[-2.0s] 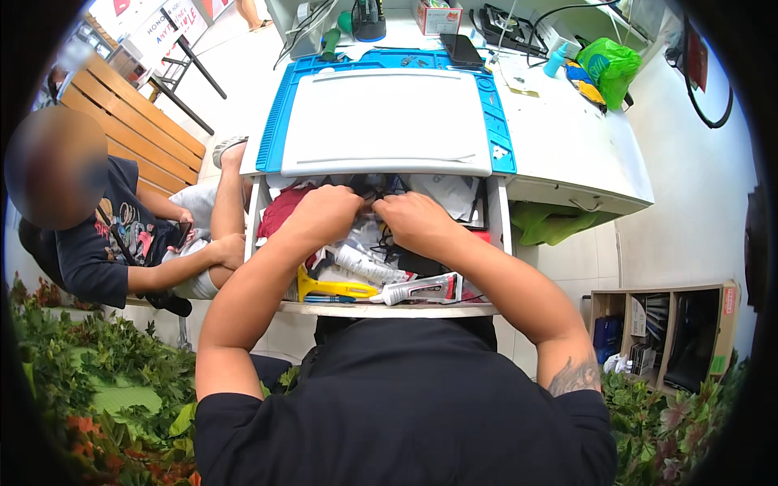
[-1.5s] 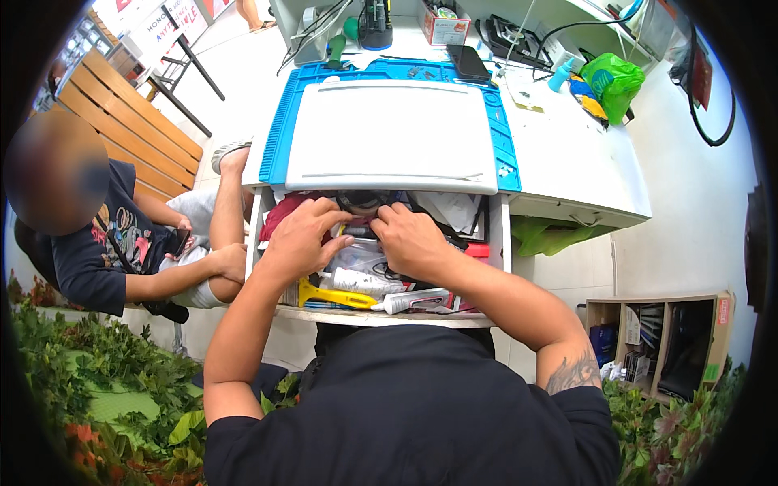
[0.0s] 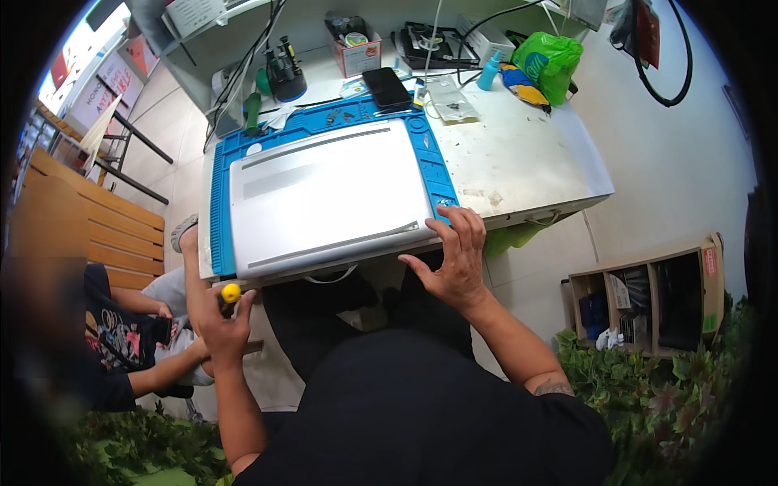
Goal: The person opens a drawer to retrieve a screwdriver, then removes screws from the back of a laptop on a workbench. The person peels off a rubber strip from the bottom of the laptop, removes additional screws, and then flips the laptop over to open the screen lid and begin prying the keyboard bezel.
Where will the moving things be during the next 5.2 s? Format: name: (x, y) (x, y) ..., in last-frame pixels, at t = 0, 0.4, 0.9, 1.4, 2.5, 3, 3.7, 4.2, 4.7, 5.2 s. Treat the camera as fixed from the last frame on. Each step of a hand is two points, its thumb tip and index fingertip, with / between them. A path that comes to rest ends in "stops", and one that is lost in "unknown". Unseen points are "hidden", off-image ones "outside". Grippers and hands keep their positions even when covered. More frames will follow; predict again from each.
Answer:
yellow and black screwdriver: (230, 298) (260, 205) (403, 174) (422, 196) (360, 155) (407, 187) (389, 98) (407, 106) (424, 108) (425, 110)
left hand: (246, 290)/(230, 282) (238, 223)/(257, 180) (422, 195)/(395, 106) (424, 218)/(453, 158) (369, 163)/(311, 88) (405, 215)/(407, 140) (405, 115)/(380, 52) (415, 125)/(414, 63) (432, 125)/(436, 66) (432, 140)/(428, 124)
right hand: (411, 253)/(429, 221) (377, 277)/(384, 234) (382, 277)/(368, 255) (377, 269)/(366, 255) (384, 290)/(370, 271) (385, 290)/(371, 270) (456, 186)/(455, 173) (483, 188)/(484, 177) (492, 128)/(491, 112) (427, 70)/(426, 58)

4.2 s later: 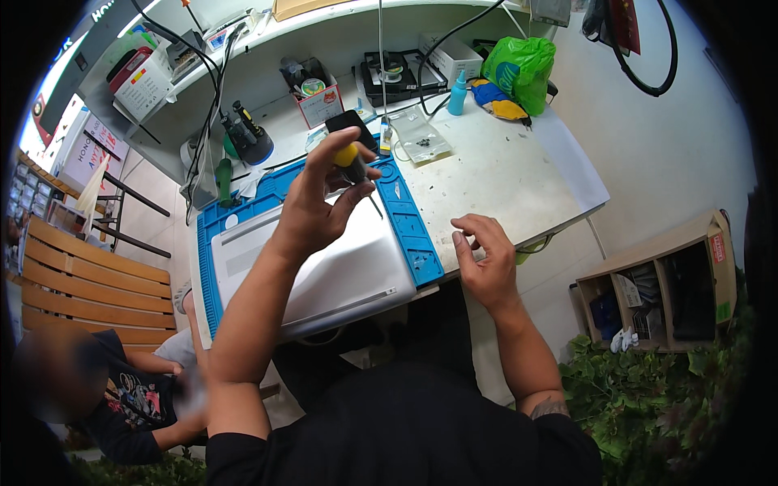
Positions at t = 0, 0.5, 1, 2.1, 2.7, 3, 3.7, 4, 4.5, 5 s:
yellow and black screwdriver: (357, 174) (376, 172) (381, 170) (372, 171) (345, 155) (315, 150) (183, 245) (177, 265) (200, 256) (315, 153)
left hand: (372, 188)/(355, 125) (390, 187)/(379, 123) (396, 197)/(391, 178) (393, 200)/(386, 191) (375, 185)/(371, 178) (346, 177)/(343, 171) (219, 250)/(212, 244) (215, 269)/(208, 261) (242, 265)/(236, 257) (339, 185)/(342, 166)
right hand: (459, 236)/(458, 224) (454, 178)/(450, 161) (369, 132)/(367, 116) (337, 144)/(336, 125) (389, 210)/(391, 197) (381, 202)/(389, 205) (283, 175)/(281, 176) (338, 149)/(335, 150) (403, 186)/(394, 179) (388, 155)/(376, 148)

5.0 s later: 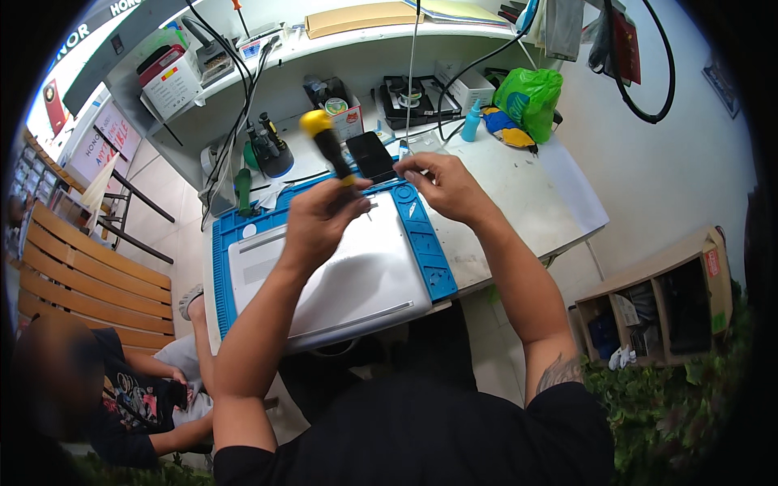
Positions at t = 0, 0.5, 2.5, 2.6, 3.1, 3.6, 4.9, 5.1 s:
yellow and black screwdriver: (342, 171) (256, 174) (191, 284) (197, 283) (212, 261) (297, 185) (292, 176) (294, 176)
left hand: (363, 203)/(367, 185) (279, 209)/(279, 192) (225, 299)/(218, 285) (229, 297)/(223, 282) (250, 279)/(244, 264) (319, 220)/(317, 202) (310, 210)/(306, 197) (310, 209)/(307, 195)
right hand: (408, 177)/(397, 170) (377, 188)/(370, 179) (385, 200)/(385, 199) (383, 201)/(385, 200) (382, 193)/(380, 193) (381, 209)/(381, 207) (376, 204)/(387, 201) (377, 202)/(388, 199)

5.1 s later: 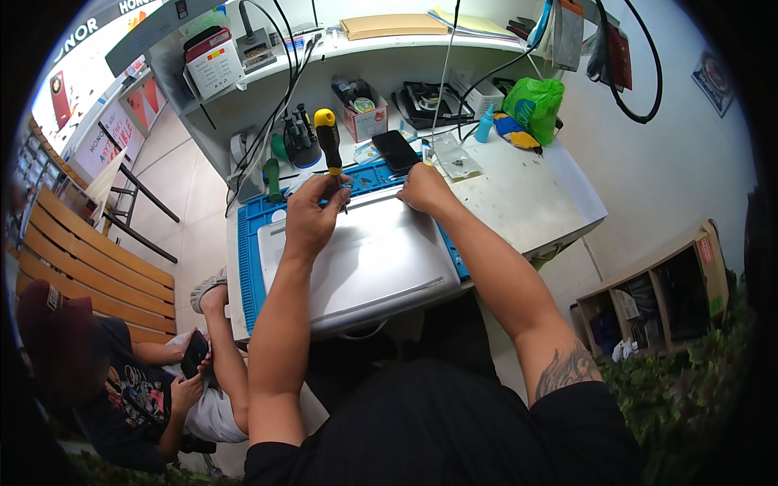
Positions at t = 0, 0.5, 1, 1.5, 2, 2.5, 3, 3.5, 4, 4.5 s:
yellow and black screwdriver: (333, 162) (339, 160) (332, 159) (336, 159) (335, 164) (334, 163) (314, 151) (308, 147) (288, 167) (285, 181)
left hand: (347, 192)/(344, 180) (350, 191)/(347, 178) (347, 190)/(345, 177) (349, 191)/(347, 180) (347, 196)/(346, 185) (348, 194)/(346, 182) (333, 181)/(329, 169) (320, 181)/(316, 170) (299, 199)/(296, 189) (299, 210)/(296, 202)

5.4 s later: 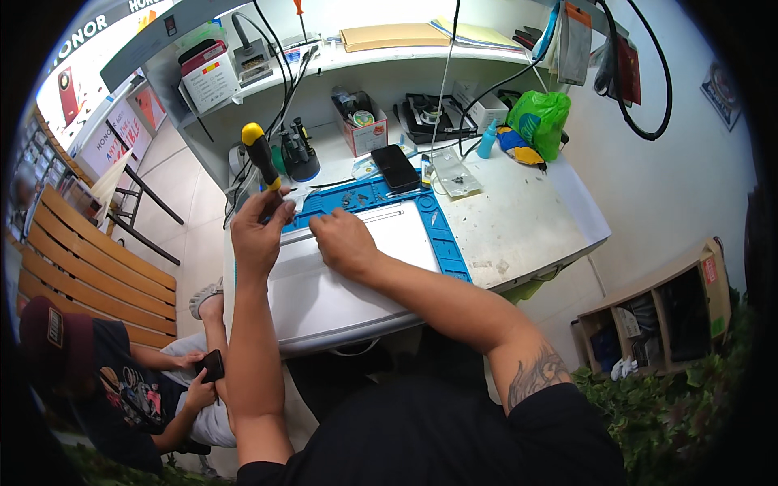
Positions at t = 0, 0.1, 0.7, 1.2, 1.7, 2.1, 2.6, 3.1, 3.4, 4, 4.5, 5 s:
yellow and black screwdriver: (270, 175) (287, 161) (358, 159) (391, 156) (386, 172) (399, 176) (389, 166) (398, 172) (400, 171) (382, 159) (388, 166) (378, 159)
left hand: (291, 204)/(288, 192) (312, 188)/(310, 174) (367, 192)/(367, 182) (397, 188)/(396, 178) (396, 200)/(399, 192) (397, 204)/(398, 196) (404, 195)/(397, 190) (407, 198)/(399, 191) (405, 199)/(399, 191) (401, 190)/(392, 185) (402, 194)/(394, 190) (397, 186)/(389, 182)
right hand: (322, 239)/(320, 232) (321, 247)/(318, 239) (304, 289)/(309, 249) (311, 288)/(306, 248) (319, 302)/(313, 267) (380, 191)/(404, 164) (375, 152)/(374, 119) (375, 147)/(374, 119) (377, 140)/(378, 113) (410, 192)/(404, 189) (415, 203)/(407, 200) (409, 205)/(410, 201)

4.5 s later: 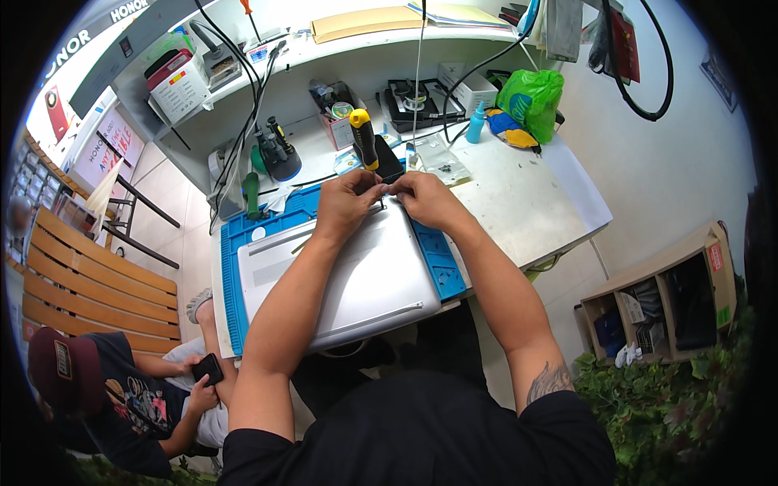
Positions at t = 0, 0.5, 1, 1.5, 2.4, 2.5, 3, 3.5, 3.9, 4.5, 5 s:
yellow and black screwdriver: (370, 158) (359, 152) (356, 152) (358, 152) (301, 134) (279, 134) (184, 202) (203, 239) (192, 253) (215, 228) (225, 227)
long gray rubber strip: (310, 233) (310, 233) (310, 233) (310, 233) (316, 229) (307, 232) (259, 248) (200, 234) (168, 232) (159, 199) (241, 176)
left hand: (386, 187)/(379, 182) (380, 179)/(372, 175) (378, 178)/(369, 175) (379, 180)/(370, 175) (341, 148)/(339, 141) (325, 139)/(324, 132) (233, 211)/(228, 199) (238, 252)/(233, 240) (226, 260)/(221, 249) (240, 241)/(238, 235) (244, 243)/(243, 236)
right hand: (401, 194)/(393, 192) (395, 198)/(397, 193) (421, 195)/(414, 192) (425, 199)/(416, 195) (349, 225)/(350, 207) (343, 226)/(342, 212) (292, 214)/(296, 210) (212, 207)/(218, 203) (190, 207)/(197, 200) (261, 142)/(265, 138) (364, 136)/(364, 132)

